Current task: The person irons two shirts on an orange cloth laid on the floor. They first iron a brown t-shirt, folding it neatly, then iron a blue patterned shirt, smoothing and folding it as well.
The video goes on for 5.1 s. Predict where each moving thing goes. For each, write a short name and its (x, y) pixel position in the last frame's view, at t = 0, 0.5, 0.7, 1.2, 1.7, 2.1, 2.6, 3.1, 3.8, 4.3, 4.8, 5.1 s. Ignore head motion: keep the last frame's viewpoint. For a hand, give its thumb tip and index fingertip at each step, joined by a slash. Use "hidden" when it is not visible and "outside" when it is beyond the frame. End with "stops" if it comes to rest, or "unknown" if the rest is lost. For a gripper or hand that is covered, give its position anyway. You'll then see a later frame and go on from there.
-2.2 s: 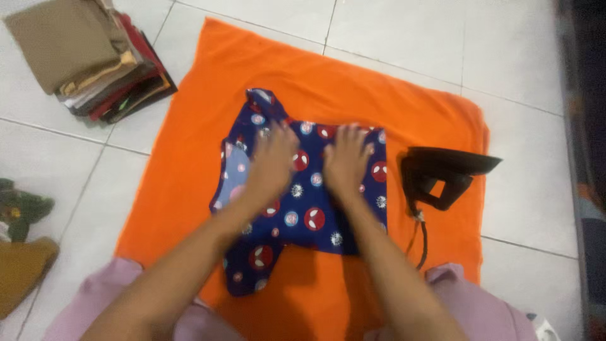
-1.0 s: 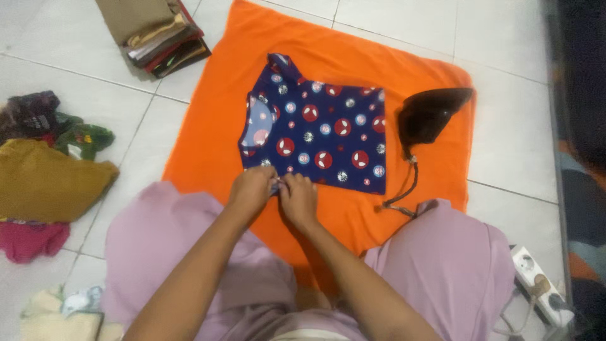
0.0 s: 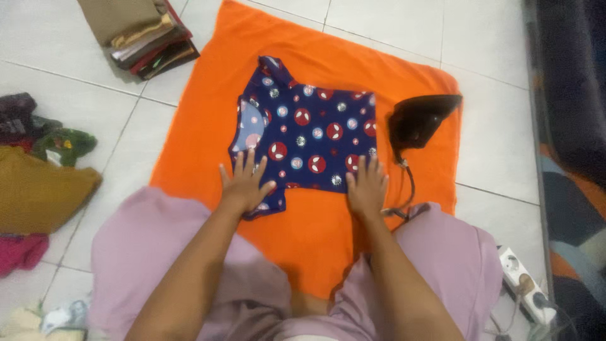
black clothes iron: (419, 118) (430, 119) (408, 117) (285, 162) (333, 163) (378, 153) (308, 126) (374, 118) (283, 99) (362, 103) (295, 107) (328, 106)
left hand: (272, 185)/(263, 159) (239, 161)/(238, 154) (240, 158)/(236, 156) (242, 156)/(233, 153) (239, 153)/(232, 148) (245, 145)/(242, 138) (278, 128)/(270, 106) (279, 127)/(264, 102) (264, 120)/(245, 94) (265, 119)/(249, 96) (265, 103)/(255, 80) (263, 104)/(253, 83)
right hand: (348, 174)/(364, 156) (419, 139)/(429, 136) (415, 124)/(420, 118) (275, 158)/(290, 149) (331, 154)/(348, 147) (378, 137)/(398, 142) (299, 115)/(316, 111) (375, 105)/(392, 106) (273, 94)/(288, 84) (355, 88)/(371, 85) (291, 98)/(307, 90) (327, 97)/(343, 92)

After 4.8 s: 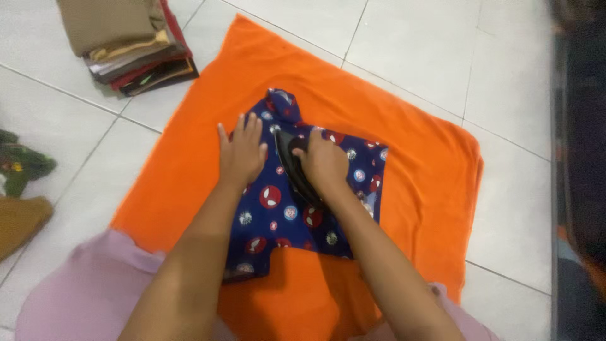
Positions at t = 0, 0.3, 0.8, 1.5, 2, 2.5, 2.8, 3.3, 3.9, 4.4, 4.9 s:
blue Spider-Man patterned shirt: (301, 189) (301, 189) (301, 189) (301, 189) (301, 189) (301, 189) (301, 189) (301, 189) (301, 189) (301, 189) (310, 212)
black clothes iron: (301, 169) (341, 171) (423, 167) (442, 188) (368, 219) (422, 227) (396, 213) (350, 190) (431, 203) (453, 193) (467, 202)
left hand: (265, 146)/(257, 118) (262, 146)/(254, 120) (285, 164)/(285, 144) (360, 232)/(375, 225) (327, 209)/(320, 179) (328, 208)/(321, 179) (312, 174)/(309, 147) (289, 151)/(284, 125) (284, 148)/(280, 122) (277, 174)/(276, 150) (240, 285)/(230, 245)
right hand: (297, 150)/(317, 142) (338, 152)/(357, 148) (438, 161)/(445, 168) (450, 185)/(460, 195) (364, 196)/(381, 198) (422, 199)/(440, 206) (392, 197)/(413, 197) (340, 171)/(358, 167) (438, 180)/(456, 188) (447, 212)/(453, 210) (431, 235)/(465, 232)

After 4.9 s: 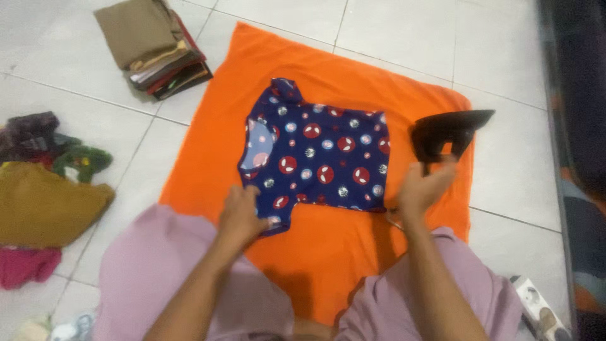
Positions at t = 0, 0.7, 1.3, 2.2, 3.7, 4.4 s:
blue Spider-Man patterned shirt: (312, 157) (312, 159) (314, 154) (335, 97) (240, 148) (245, 149)
left hand: (266, 223)/(254, 192) (255, 210)/(252, 201) (255, 178)/(234, 168) (287, 63)/(291, 56) (311, 204)/(312, 203) (308, 194)/(304, 166)
right hand: (418, 165)/(445, 157) (286, 231)/(287, 215) (300, 217)/(300, 214) (362, 65)/(366, 71) (324, 171)/(332, 169) (339, 180)/(348, 172)

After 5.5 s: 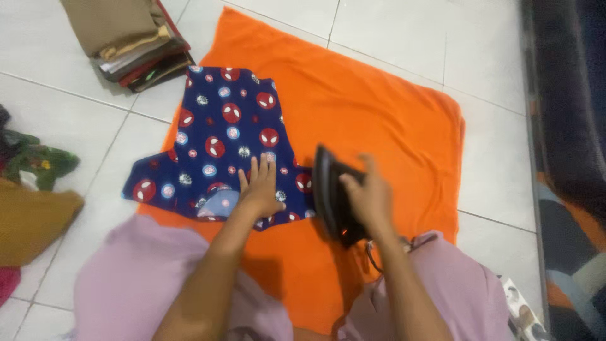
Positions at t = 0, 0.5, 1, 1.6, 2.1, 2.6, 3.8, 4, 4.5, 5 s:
blue Spider-Man patterned shirt: (227, 152) (227, 152) (227, 152) (227, 152) (227, 152) (227, 152) (228, 150) (235, 153) (246, 137) (258, 151)
black clothes iron: (341, 196) (305, 212) (312, 218) (334, 238) (314, 195) (348, 205) (405, 163) stops
left hand: (283, 206)/(271, 160) (282, 190)/(281, 163) (283, 191)/(281, 163) (283, 188)/(281, 160) (286, 187)/(281, 161) (284, 189)/(281, 161) (274, 205)/(276, 198) (284, 166)/(287, 162) (189, 128)/(186, 103) (305, 127)/(299, 109)
right hand: (344, 178)/(361, 160) (305, 186)/(311, 175) (310, 192)/(314, 183) (338, 210)/(343, 201) (311, 172)/(314, 163) (346, 180)/(348, 171) (378, 199)/(396, 188) (292, 227)/(299, 207) (323, 216)/(319, 212) (340, 182)/(336, 181)

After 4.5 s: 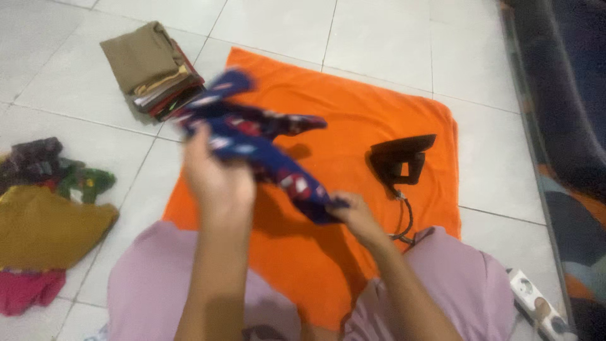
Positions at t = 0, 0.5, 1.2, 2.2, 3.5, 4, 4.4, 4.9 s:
blue Spider-Man patterned shirt: (254, 142) (269, 160) (266, 158) (270, 160) (261, 154) stops
black clothes iron: (400, 158) (400, 158) (400, 158) (400, 158) (347, 184) (389, 171) (337, 173) (341, 174)
left hand: (204, 126)/(202, 109) (306, 133)/(299, 119) (341, 194)/(339, 186) (329, 213)/(330, 199) (319, 207)/(298, 179) stops
right hand: (326, 209)/(323, 206) (345, 184)/(342, 184) (354, 187)/(350, 199) (360, 191)/(364, 202) (335, 182)/(352, 176) (374, 160)/(395, 159) (326, 174)/(336, 169) (333, 174)/(343, 168)

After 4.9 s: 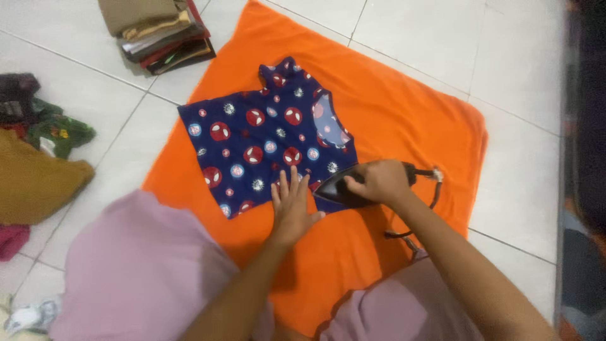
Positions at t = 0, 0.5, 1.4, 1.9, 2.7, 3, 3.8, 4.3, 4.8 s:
blue Spider-Man patterned shirt: (268, 142) (268, 142) (267, 147) (286, 153) (336, 26) (299, 139) (301, 174) stops
black clothes iron: (358, 186) (406, 180) (430, 159) stops
left hand: (324, 215)/(306, 175) (321, 216)/(304, 176) (353, 188)/(357, 185) (381, 139)/(391, 130) (199, 11)/outside (214, 172)/(228, 169) (234, 216)/(236, 203) (230, 212)/(233, 208) (264, 183)/(263, 167)
right hand: (346, 181)/(358, 175) (394, 158)/(408, 158) (426, 190)/(436, 192) (284, 191)/(293, 177) (489, 81)/(484, 63) (376, 196)/(368, 183) (329, 231)/(341, 204) (268, 256)/(279, 235) (283, 210)/(288, 192)

